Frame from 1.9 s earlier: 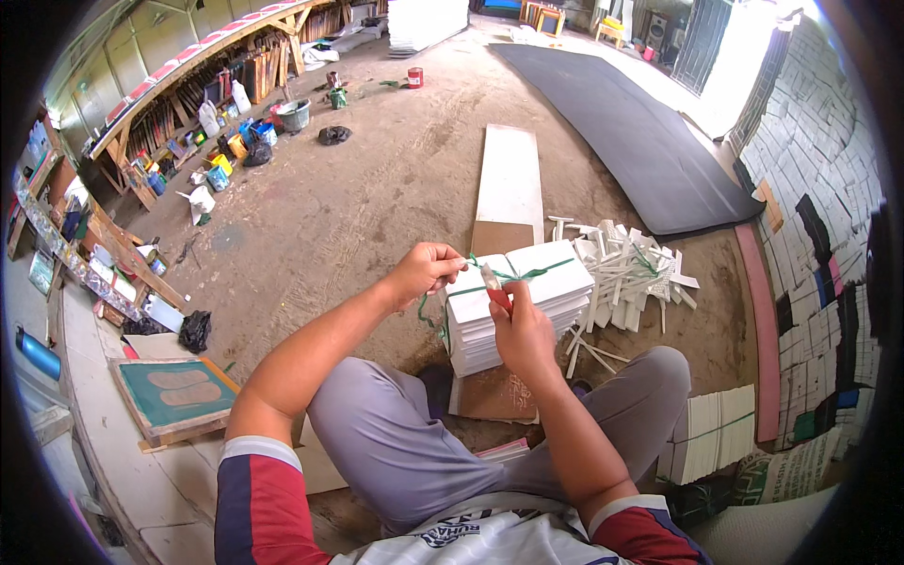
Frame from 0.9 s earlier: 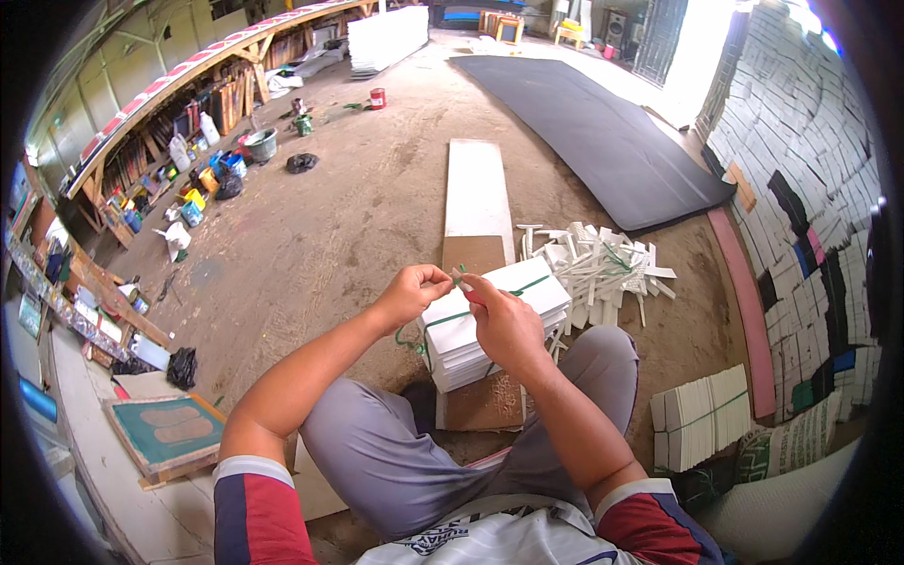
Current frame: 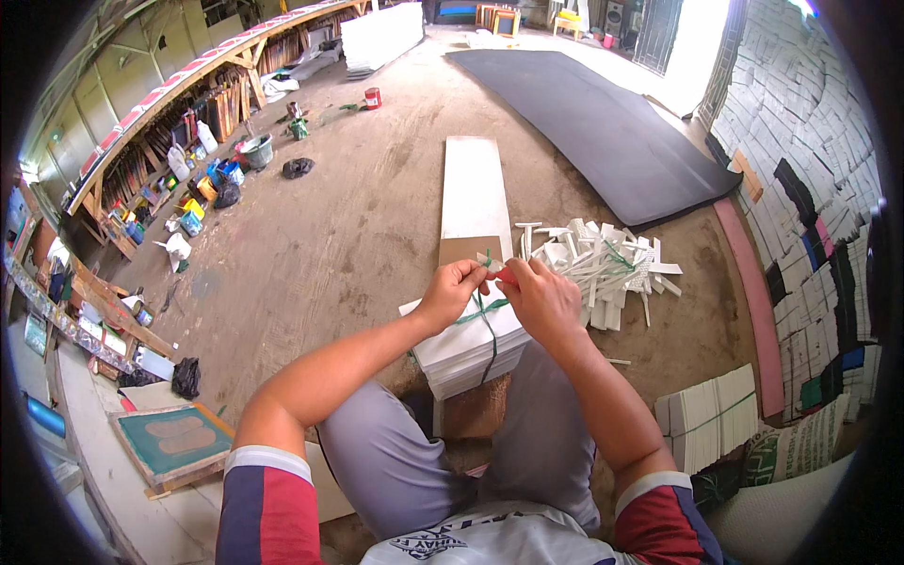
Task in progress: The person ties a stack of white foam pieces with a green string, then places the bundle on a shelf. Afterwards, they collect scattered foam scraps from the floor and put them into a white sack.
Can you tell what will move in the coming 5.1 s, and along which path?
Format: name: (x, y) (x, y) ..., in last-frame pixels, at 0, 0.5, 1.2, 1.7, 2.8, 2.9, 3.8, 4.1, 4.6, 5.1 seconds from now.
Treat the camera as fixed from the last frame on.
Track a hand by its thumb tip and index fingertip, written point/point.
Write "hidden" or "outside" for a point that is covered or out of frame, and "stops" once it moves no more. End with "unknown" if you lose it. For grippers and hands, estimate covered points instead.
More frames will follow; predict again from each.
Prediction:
red utility knife: (504, 275) (505, 272) (589, 216) (486, 263) (479, 266) (486, 261) (501, 276) (491, 269) hidden hidden
length of green string: hidden hidden (406, 363) hidden (366, 364) stops
left hand: (487, 268)/(494, 280) (484, 269)/(490, 281) (465, 272)/(474, 284) (460, 261)/(469, 267) (373, 307)/(370, 288) (421, 294)/(423, 272) (478, 264)/(482, 267) (482, 267)/(486, 270) (483, 258)/(472, 270) (483, 266)/(473, 282)
right hand: (504, 283)/(516, 276) (500, 278)/(515, 269) (589, 228)/(598, 230) (462, 282)/(470, 286) (455, 274)/(460, 279) (461, 271)/(465, 275) (501, 277)/(494, 254) (497, 273)/(487, 259) (497, 288)/(493, 264) (489, 288)/(487, 261)

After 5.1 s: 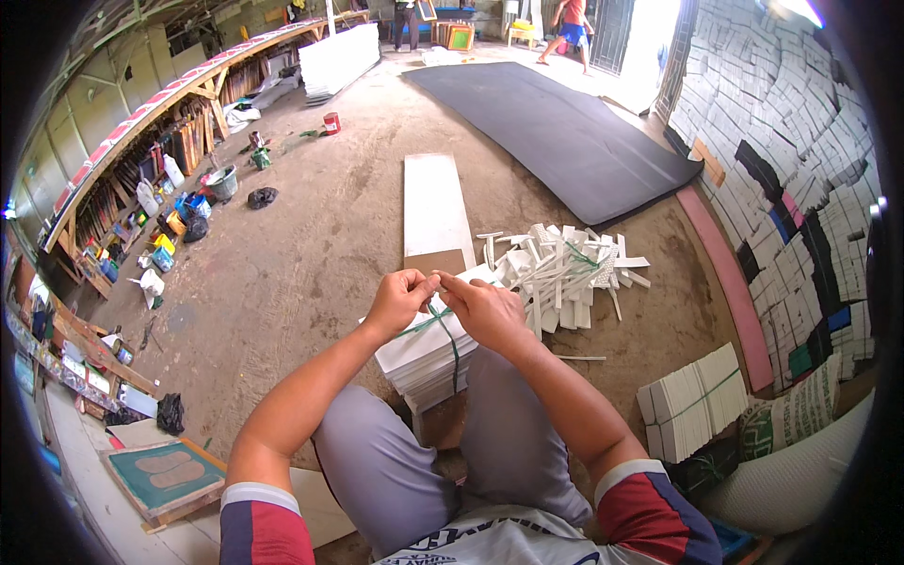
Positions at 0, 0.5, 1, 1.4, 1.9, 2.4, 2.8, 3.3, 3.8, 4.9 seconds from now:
white foam bundle tied with green string: (435, 347) (435, 348) (435, 348) (429, 350) (429, 345) (447, 337) (441, 344) (447, 343) (443, 327) (396, 316)
red utility knife: hidden hidden hidden (442, 285) (464, 271) (494, 253) (440, 266) (460, 246) (558, 256) (518, 329)
left hand: (439, 278)/(432, 295) (440, 280)/(430, 295) (434, 282)/(431, 287) (441, 284)/(443, 304) (444, 297)/(445, 310) (430, 279)/(435, 290) (430, 271)/(431, 284) (447, 291)/(444, 291) (441, 343)/(446, 305) (361, 307)/(348, 268)
right hand: (447, 298)/(443, 273) (448, 297)/(444, 276) (451, 295)/(444, 271) (448, 298)/(447, 273) (476, 275)/(481, 261) (481, 267)/(493, 269) (428, 293)/(442, 283) (454, 263)/(461, 263) (538, 263)/(541, 262) (502, 332)/(500, 334)

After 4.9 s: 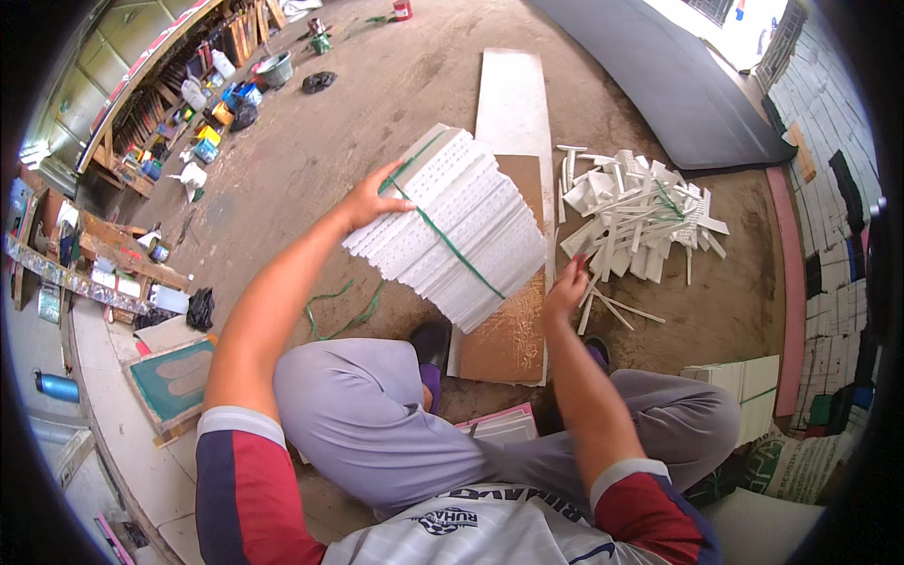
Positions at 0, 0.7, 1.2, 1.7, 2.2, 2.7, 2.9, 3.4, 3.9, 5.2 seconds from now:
white foam bundle tied with green string: (449, 226) (431, 224) (432, 224) (423, 231) (339, 238) (332, 246) (338, 248) (341, 247) (332, 233) (318, 230)
red utility knife: (582, 263) (409, 318) (405, 294) stops
left hand: (410, 211)/(399, 163) (403, 206)/(396, 167) (398, 206)/(388, 168) (362, 211)/(351, 188) (290, 271)/(287, 273) (301, 256)/(271, 256) (343, 255)/(322, 241) (282, 262)/(284, 274) (268, 299)/(275, 295) (276, 227)/(252, 228)
right hand: (564, 261)/(561, 263) (411, 319)/(415, 317) (406, 330)/(410, 315) (490, 264)/(495, 264) (390, 211)/(416, 185) (350, 213)/(361, 182) (345, 240)/(353, 209) (382, 203)/(404, 199) (403, 221)/(411, 194) (342, 182)/(363, 152)

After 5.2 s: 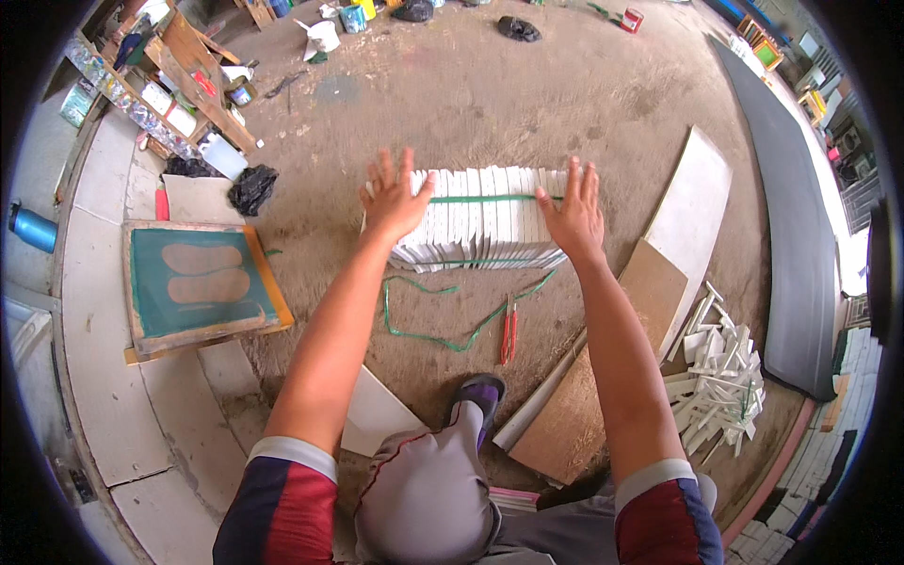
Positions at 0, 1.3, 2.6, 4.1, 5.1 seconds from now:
white foam bundle tied with green string: (477, 218) (484, 199) (714, 564) outside outside
left hand: (427, 176)/(392, 151) (405, 235)/(388, 220) (721, 554)/(727, 518) (655, 548)/(673, 551) (660, 535)/(664, 516)
right hand: (544, 187)/(583, 169) (572, 231)/(582, 216) outside outside outside

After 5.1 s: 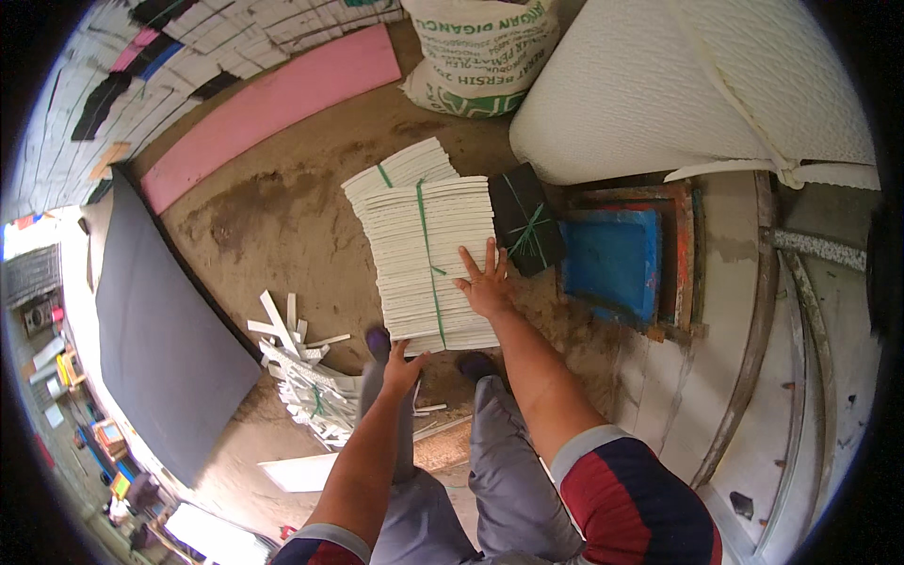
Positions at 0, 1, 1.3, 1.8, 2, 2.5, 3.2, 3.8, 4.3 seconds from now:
white foam bundle tied with green string: (431, 264) (411, 273) (439, 246) (516, 228) (530, 212) stops
wide white foam bundle tied with green string: (395, 172) (395, 172) (395, 172) (395, 172) (411, 245) (433, 257) (371, 272) (316, 58) (298, 136)
left hand: (428, 355)/(409, 338) (392, 325)/(385, 322) (426, 325)/(404, 307) (482, 296)/(461, 278) (415, 292)/(408, 291) (386, 281)/(392, 287) (237, 272)/(280, 265) (103, 157)/(131, 91) (130, 261)/(157, 184)
right hand: (457, 281)/(462, 248) (457, 276)/(475, 248) (489, 255)/(511, 226) (534, 245)/(559, 221) (420, 283)/(432, 262) (411, 275)/(425, 274) (265, 265)/(285, 284) unknown

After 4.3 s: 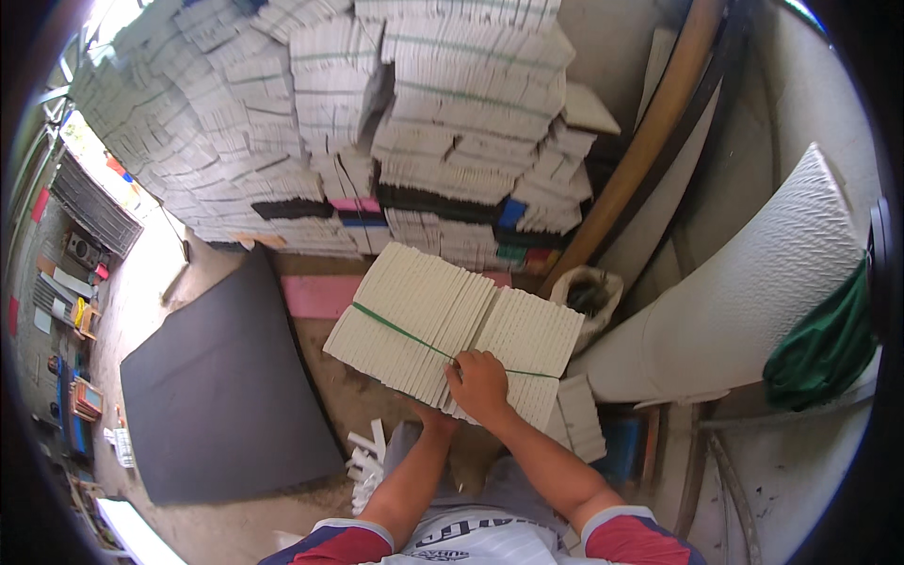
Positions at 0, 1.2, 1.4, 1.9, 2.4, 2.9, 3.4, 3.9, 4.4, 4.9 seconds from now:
wide white foam bundle tied with green string: (455, 342) (484, 286) (487, 281) (482, 263) (467, 268) (462, 275) (459, 276) (477, 287) (487, 289) (490, 293)
long pink foam strip: (325, 295) (325, 295) (325, 295) (325, 295) (325, 295) (405, 332) (406, 361) (427, 348) stops
left hand: (403, 390)/(435, 364) (431, 346)/(443, 367) (439, 345)/(450, 365) (445, 348)/(451, 359) (427, 340)/(432, 343) (424, 356)/(424, 361) (411, 375)/(413, 383) (441, 317)/(434, 320) (445, 305)/(435, 300) (483, 326)/(484, 304)
right hand: (452, 369)/(463, 367) (465, 331)/(473, 340) (468, 321)/(474, 326) (469, 313)/(477, 321) (484, 317)/(491, 320) (483, 320)/(489, 322) (479, 302)/(486, 305) (509, 306)/(525, 295) (512, 301)/(529, 292) (490, 310)/(501, 299)

